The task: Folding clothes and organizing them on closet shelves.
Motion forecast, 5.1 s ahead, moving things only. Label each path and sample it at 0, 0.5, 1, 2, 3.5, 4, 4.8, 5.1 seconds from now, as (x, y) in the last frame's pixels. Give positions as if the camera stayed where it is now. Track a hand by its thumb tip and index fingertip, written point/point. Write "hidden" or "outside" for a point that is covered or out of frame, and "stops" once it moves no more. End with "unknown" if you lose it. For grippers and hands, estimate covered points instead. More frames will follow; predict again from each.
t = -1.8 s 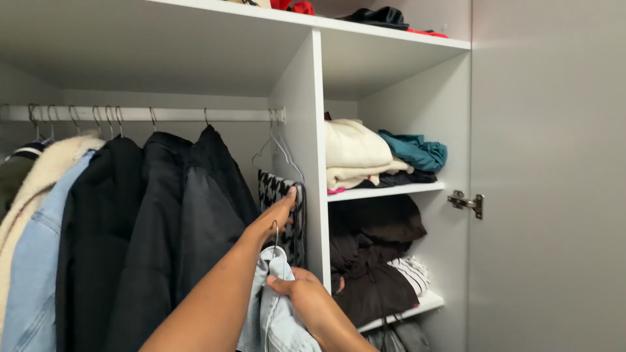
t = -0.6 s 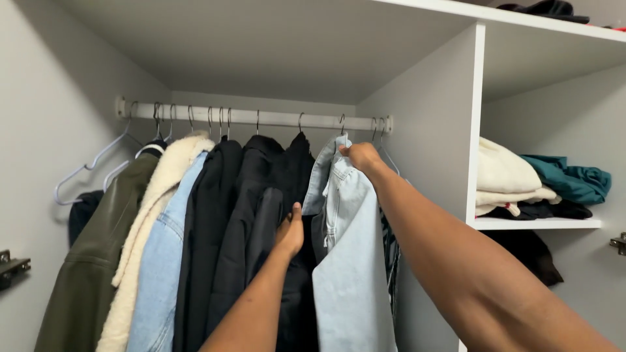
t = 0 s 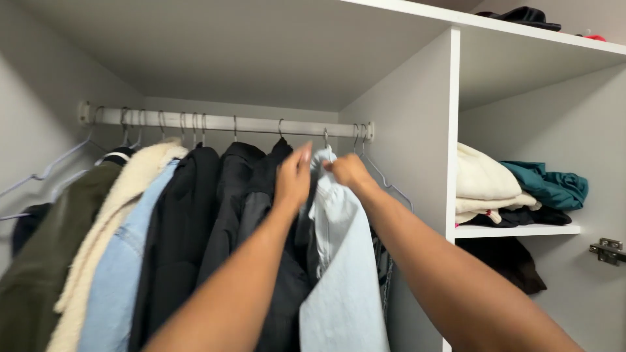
pale denim jacket on a hanger: (340, 264) (327, 251) (316, 285) (291, 274) outside stops
left hand: (307, 153)/(307, 144) (315, 135)/(314, 126) (308, 144)/(306, 133) (299, 163)/(289, 125) outside outside outside outside
right hand: (323, 166)/(329, 169) (314, 157)/(313, 158) (296, 168)/(288, 170) (291, 192)/(277, 189) outside outside outside outside

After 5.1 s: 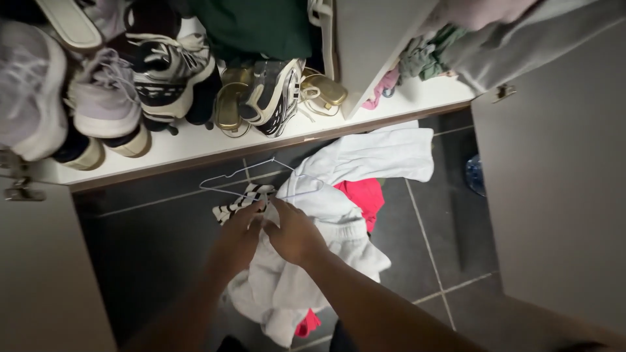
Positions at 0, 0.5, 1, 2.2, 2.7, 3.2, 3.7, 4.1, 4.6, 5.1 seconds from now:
left hand: (255, 218)/(258, 202) (262, 195)/(259, 190) (270, 232)/(263, 217) unknown
right hand: (266, 224)/(273, 196) (291, 197)/(293, 182) (321, 243)/(328, 189) unknown

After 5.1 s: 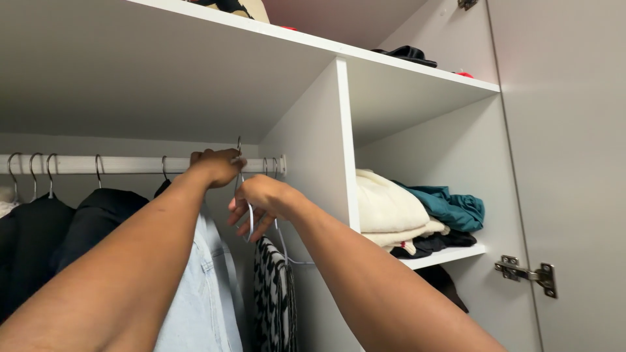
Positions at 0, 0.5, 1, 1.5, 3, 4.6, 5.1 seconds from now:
lavender wire hanger: (246, 200) (257, 220) (263, 229) (246, 211) hidden hidden hidden
left hand: (240, 158)/(240, 157) (253, 179)/(246, 159) (256, 188)/(252, 158) (251, 191)/(278, 193) unknown
right hand: (237, 201)/(234, 208) (253, 227)/(252, 235) (276, 226)/(279, 225) (278, 190)/(260, 179) unknown

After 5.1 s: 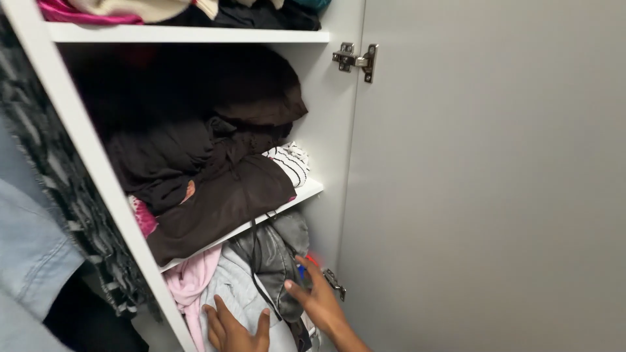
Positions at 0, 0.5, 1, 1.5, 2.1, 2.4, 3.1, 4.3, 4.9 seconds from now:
bundle of grey leather, pink and light grey clothes: (245, 284) (261, 285) (275, 299) (277, 292) (264, 286) (259, 287) (258, 284) (256, 293) (261, 312)
left hand: (269, 314)/(217, 297) (270, 293)/(218, 279) (265, 313)/(229, 283) (267, 320)/(233, 286) (267, 290)/(223, 280) (274, 262)/(222, 270) (277, 272)/(232, 280) (258, 276)/(216, 271) (244, 277)/(214, 279)
right hand: (286, 285)/(297, 259) (297, 250)/(316, 233) (294, 269)/(314, 237) (295, 278)/(316, 242) (290, 240)/(317, 212) (275, 253)/(281, 235) (283, 266)/(290, 238) (279, 272)/(288, 263) (256, 241)/(270, 234)

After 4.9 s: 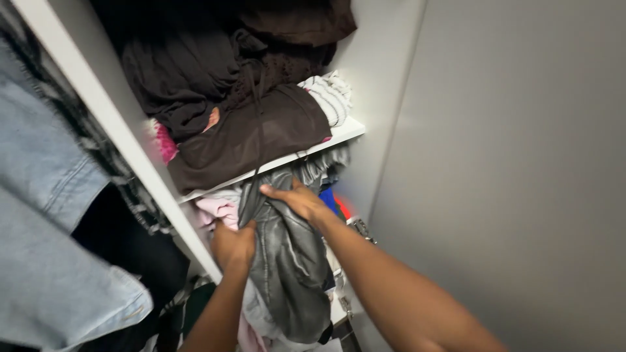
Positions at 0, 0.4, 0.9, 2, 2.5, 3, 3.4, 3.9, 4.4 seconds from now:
bundle of grey leather, pink and light grey clothes: (274, 254) (287, 238) (284, 233) outside outside outside outside outside outside
left hand: (255, 223)/(224, 222) (288, 260)/(252, 253) (266, 234)/(245, 227) outside outside outside outside outside outside
right hand: (265, 188)/(282, 180) (312, 197)/(301, 211) (320, 185)/(322, 186) (360, 321)/(338, 325) outside outside outside outside outside

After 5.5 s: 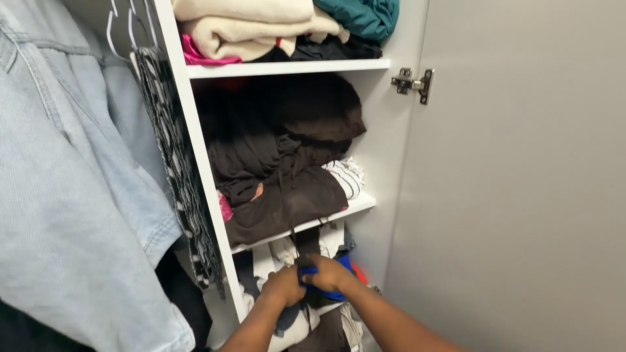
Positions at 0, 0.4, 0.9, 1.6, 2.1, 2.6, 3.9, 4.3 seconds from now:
dark charcoal garment: (307, 242) (307, 242) (307, 242) (305, 223) (307, 231) (306, 228) (304, 252) (291, 258)
cream garment: (284, 251) (284, 251) (284, 251) (284, 251) (284, 251) (284, 239) (271, 247) (247, 258)
left hand: (301, 286)/(299, 269) (300, 331)/(288, 301) (294, 323)/(287, 300) (290, 321)/(285, 297) (293, 329)/(287, 303) (295, 313)/(290, 295) (287, 244)/(257, 265) (264, 287)/(248, 277)
right hand: (304, 279)/(307, 254) (311, 315)/(311, 282) (318, 303)/(318, 275) (296, 236)/(310, 222) (279, 239)/(290, 227) (299, 244)/(295, 241) (303, 259)/(304, 250) (308, 224)/(304, 226)

